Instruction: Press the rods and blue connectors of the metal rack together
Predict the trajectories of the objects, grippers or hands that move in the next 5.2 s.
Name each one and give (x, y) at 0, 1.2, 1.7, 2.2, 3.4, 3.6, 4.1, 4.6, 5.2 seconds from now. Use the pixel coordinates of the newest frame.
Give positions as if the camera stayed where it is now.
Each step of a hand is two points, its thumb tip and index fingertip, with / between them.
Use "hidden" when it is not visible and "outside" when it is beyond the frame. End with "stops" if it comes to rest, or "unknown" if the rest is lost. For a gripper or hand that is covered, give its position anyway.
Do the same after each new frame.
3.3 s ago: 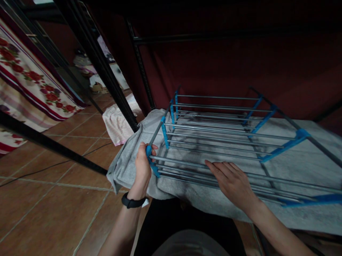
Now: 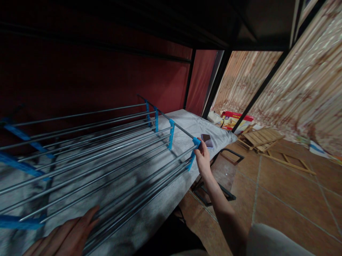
metal rack with blue connectors: (115, 155) (114, 163) (99, 175) (103, 173) (114, 159) (116, 156) (121, 153) (123, 146) (126, 146)
right hand: (195, 151)/(197, 139) (203, 144)/(197, 139) (204, 131)/(194, 138) (196, 131)/(188, 136) (199, 135)/(191, 140) (198, 144)/(193, 148) (193, 164)/(191, 161) (189, 128)/(188, 126) (169, 120)/(166, 124)

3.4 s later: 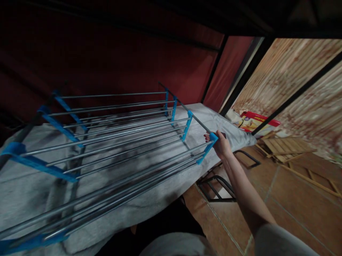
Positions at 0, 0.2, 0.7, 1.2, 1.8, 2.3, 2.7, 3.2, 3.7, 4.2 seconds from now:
metal rack with blue connectors: (135, 139) (136, 136) (143, 134) (149, 127) (147, 129) (147, 128) (147, 127) (147, 128) (146, 128) (130, 136)
right hand: (218, 130)/(209, 134) (214, 139)/(208, 142) (205, 158)/(203, 155) (209, 121)/(207, 119) (188, 110)/(185, 114) stops

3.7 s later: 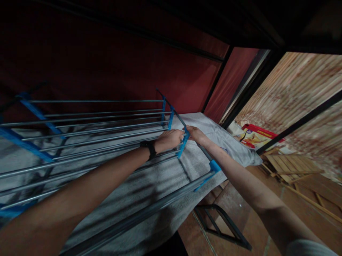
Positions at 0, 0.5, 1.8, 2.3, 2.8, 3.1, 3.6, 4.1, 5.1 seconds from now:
metal rack with blue connectors: (131, 148) (106, 161) (105, 161) (120, 152) (119, 152) (113, 155) (105, 158) (113, 160) (122, 161)
left hand: (182, 138)/(183, 139) (180, 143)/(177, 138) (175, 142)/(172, 141) (175, 141)/(170, 140) (175, 141)/(170, 140) (166, 145)/(166, 140) (146, 150)/(143, 149) (147, 150)/(144, 148) outside
right hand: (185, 126)/(181, 131) (186, 128)/(183, 132) (186, 129)/(183, 132) (185, 127)/(182, 132) (184, 127)/(182, 132) (184, 127)/(182, 132) (185, 128)/(182, 132) (184, 126)/(183, 132) (201, 147)/(197, 148)

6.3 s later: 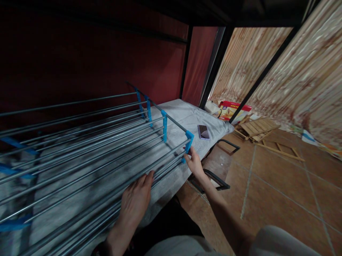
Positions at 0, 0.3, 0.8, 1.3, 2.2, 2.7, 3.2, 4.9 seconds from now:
metal rack with blue connectors: (111, 148) (112, 148) (112, 149) (111, 149) (111, 150) (112, 150) (112, 150) (99, 158)
left hand: (150, 181)/(152, 173) (148, 182)/(153, 172) (148, 183)/(153, 172) (154, 204)/(166, 192) (167, 167)/(171, 162) stops

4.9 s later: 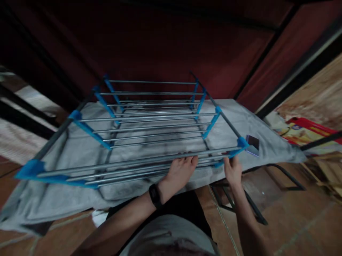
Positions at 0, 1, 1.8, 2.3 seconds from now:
right hand: (225, 157)/(225, 155) (223, 154)/(224, 150) (216, 170)/(217, 162) (214, 168)/(216, 166)

